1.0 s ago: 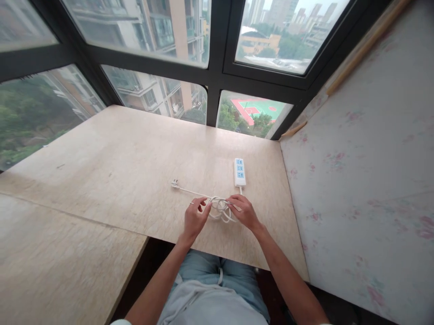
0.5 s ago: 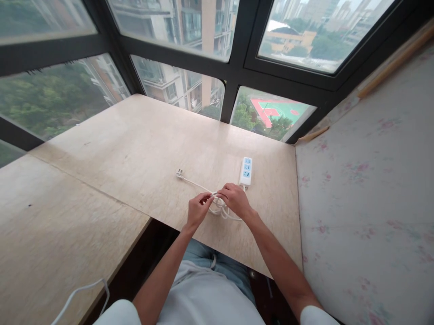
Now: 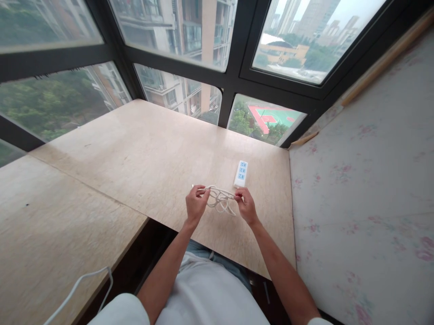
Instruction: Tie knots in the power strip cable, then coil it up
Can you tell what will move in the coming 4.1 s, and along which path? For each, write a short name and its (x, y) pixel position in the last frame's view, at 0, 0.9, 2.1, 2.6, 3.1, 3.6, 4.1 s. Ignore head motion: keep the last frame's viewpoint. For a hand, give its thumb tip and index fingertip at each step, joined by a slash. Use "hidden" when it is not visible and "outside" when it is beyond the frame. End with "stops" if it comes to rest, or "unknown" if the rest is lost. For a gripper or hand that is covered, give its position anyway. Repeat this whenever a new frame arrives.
white power strip with cable: (221, 197) (219, 200) (213, 208) (216, 209) (218, 210) (215, 208) (214, 208)
left hand: (209, 190)/(206, 188) (211, 193)/(212, 191) (207, 199)/(207, 196) (205, 200)/(205, 197) (203, 197)/(203, 196) (205, 209)/(204, 205) (208, 216)/(207, 208)
right hand: (233, 193)/(231, 197) (226, 194)/(224, 192) (211, 199)/(211, 201) (232, 203)/(230, 205) (250, 206)/(248, 205) (242, 174)/(242, 178) (215, 166)/(218, 168)

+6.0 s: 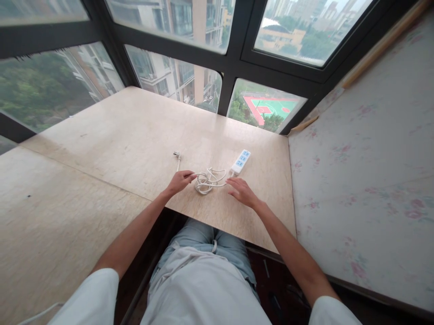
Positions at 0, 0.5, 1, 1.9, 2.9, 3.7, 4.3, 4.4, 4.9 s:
white power strip with cable: (210, 179) (198, 171) (206, 175) (212, 177) (212, 176) (226, 171) (221, 181) (222, 181) (220, 187)
left hand: (197, 176)/(196, 179) (182, 168)/(182, 171) (187, 178)/(182, 181) (163, 172)/(168, 172) (163, 173)/(170, 166) (202, 173)/(208, 175) (223, 187)/(216, 180) (222, 187)/(216, 180) (219, 190)/(219, 183)
right hand: (229, 191)/(226, 183) (239, 184)/(237, 186) (248, 182)/(246, 184) (254, 186)/(253, 187) (220, 174)/(220, 172) (229, 179)/(228, 182) (228, 194)/(220, 191) (229, 196)/(222, 191) (228, 181)/(223, 180)

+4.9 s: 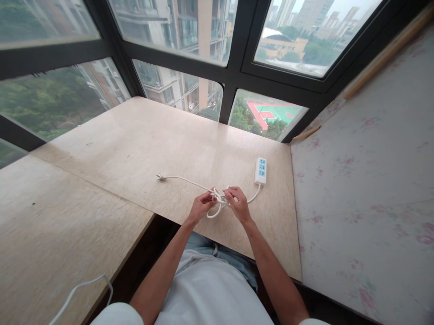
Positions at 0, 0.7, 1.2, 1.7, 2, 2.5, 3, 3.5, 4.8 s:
white power strip with cable: (219, 199) (216, 205) (221, 200) (230, 197) (233, 197) (235, 192) (233, 193) (227, 191) (225, 195)
left hand: (218, 202)/(218, 193) (211, 203)/(217, 204) (210, 200)/(210, 198) (213, 204)/(217, 205) (226, 199)/(228, 196) (230, 194)/(229, 195) (213, 187)/(213, 189) stops
right hand: (226, 193)/(222, 192) (218, 202)/(217, 205) (231, 195)/(230, 195) (242, 194)/(242, 196) (240, 196)/(238, 195) (232, 196)/(230, 195) (244, 196)/(241, 194) (236, 191)/(231, 184) (264, 189)/(264, 191)

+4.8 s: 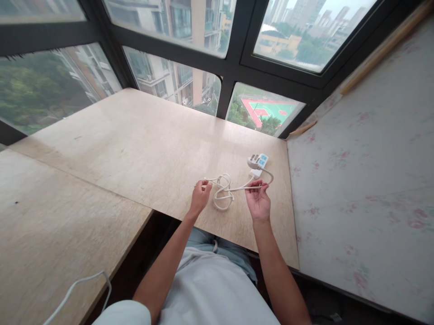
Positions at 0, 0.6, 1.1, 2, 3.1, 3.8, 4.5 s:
white power strip with cable: (226, 190) (231, 195) (232, 195) (227, 199) (227, 196) (211, 178) (202, 179)
left hand: (212, 184)/(210, 184) (215, 192)/(214, 192) (211, 187)/(210, 190) (203, 194)/(206, 187) (211, 187)/(212, 191) (197, 179)/(199, 181) (193, 188)/(196, 189)
right hand: (265, 182)/(265, 184) (266, 182)/(266, 183) (256, 182)/(256, 182) (257, 214)/(255, 211) (255, 221)/(252, 221) (227, 198)/(226, 196) (220, 165)/(220, 164)

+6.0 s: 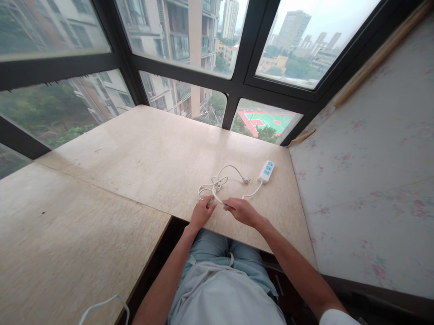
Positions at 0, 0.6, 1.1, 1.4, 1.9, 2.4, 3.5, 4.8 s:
white power strip with cable: (216, 187) (217, 194) (217, 196) (217, 196) (221, 194) (223, 194) (212, 183) (217, 177)
left hand: (215, 205)/(216, 197) (208, 203)/(202, 207) (204, 200)/(201, 203) (203, 192)/(202, 192) (211, 192)/(219, 189) (216, 193)/(215, 197) (203, 184)/(203, 184) (212, 190)/(211, 193)
right hand: (224, 209)/(219, 209) (234, 169)/(232, 171) (242, 181)/(240, 183) (241, 186)/(239, 182) (253, 190)/(250, 187) (258, 198)/(256, 199) (251, 198)/(244, 194) (234, 180)/(229, 178)

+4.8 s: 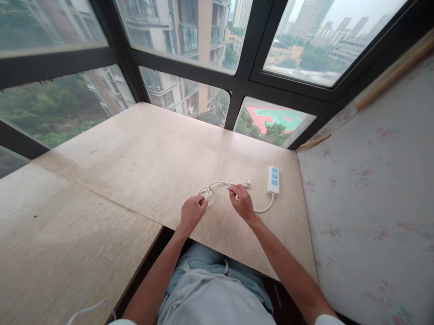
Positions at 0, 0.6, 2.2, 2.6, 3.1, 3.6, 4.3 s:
white power strip with cable: (213, 187) (221, 194) (224, 193) (224, 192) (221, 209) (218, 196) (239, 201)
left hand: (207, 200)/(206, 204) (211, 212)/(211, 212) (167, 191)/(170, 188) (159, 187)/(160, 183) (146, 187)/(147, 182) (124, 187)/(125, 181) (110, 191)/(112, 185)
right hand: (231, 191)/(226, 188) (226, 189)/(224, 189) (228, 231)/(227, 216) (228, 228)/(232, 205) (227, 245)/(226, 216) (249, 225)/(249, 227) (275, 203)/(275, 204)

